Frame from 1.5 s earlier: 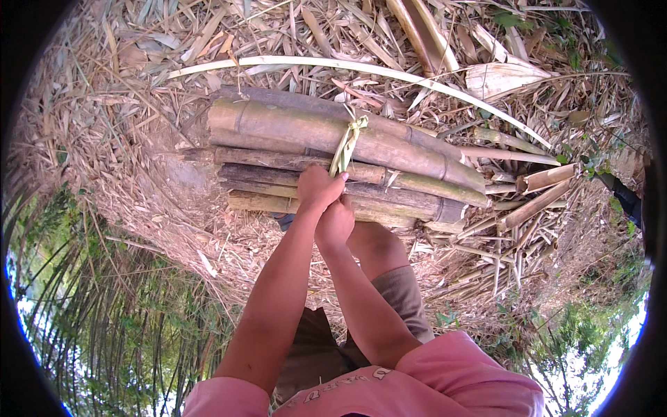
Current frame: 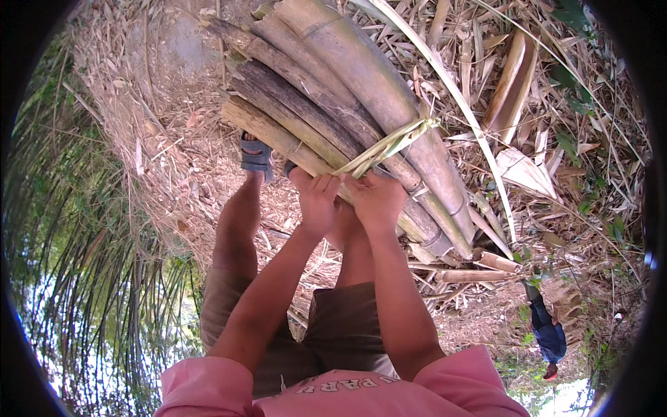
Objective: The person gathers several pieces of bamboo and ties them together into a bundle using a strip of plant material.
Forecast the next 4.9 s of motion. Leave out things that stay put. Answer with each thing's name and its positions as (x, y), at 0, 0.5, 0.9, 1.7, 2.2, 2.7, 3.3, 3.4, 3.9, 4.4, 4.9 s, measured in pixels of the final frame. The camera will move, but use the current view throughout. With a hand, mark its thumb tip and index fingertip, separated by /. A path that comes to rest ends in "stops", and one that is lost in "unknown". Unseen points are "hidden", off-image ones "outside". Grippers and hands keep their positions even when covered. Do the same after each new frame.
pale green plant strip tie: (384, 150) (389, 151) (401, 153) (404, 154) (398, 148) (395, 150) (400, 144) (397, 142) (389, 138) stops
left hand: (334, 196)/(338, 185) (350, 204)/(355, 189) (361, 183)/(351, 167) (347, 180)/(341, 171) (334, 180)/(322, 162) (345, 178)/(337, 174) (341, 181)/(334, 172) (341, 181)/(334, 171) (341, 180)/(336, 174) (347, 184)/(339, 170) (330, 176)/(332, 169)
right hand: (350, 180)/(364, 183) (367, 182)/(379, 179) (387, 169)/(396, 173) (380, 172)/(385, 167) (373, 167)/(374, 165) (398, 182)/(412, 180) (409, 159)/(418, 148) (406, 159)/(417, 144) (382, 174)/(380, 148) (383, 173)/(381, 170) (376, 172)/(379, 166)

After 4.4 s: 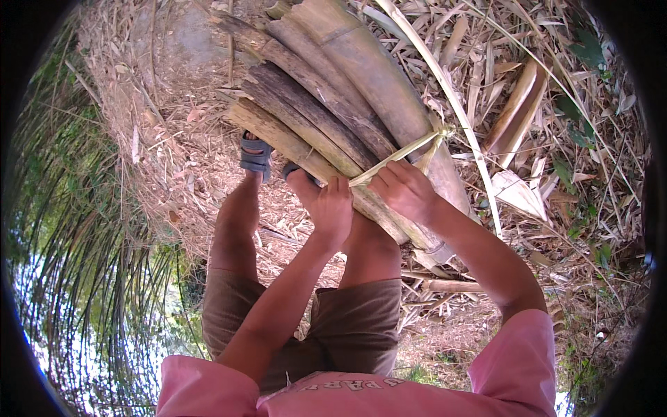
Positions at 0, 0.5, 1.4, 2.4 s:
pale green plant strip tie: (398, 156) (397, 156) (394, 159) (381, 147)
left hand: (350, 193)/(344, 180) (335, 184)/(337, 177) (329, 177)/(328, 162) (325, 147)/(320, 124)
right hand: (388, 189)/(387, 186) (383, 187)/(386, 182) (343, 186)/(348, 185) (382, 191)/(384, 190)

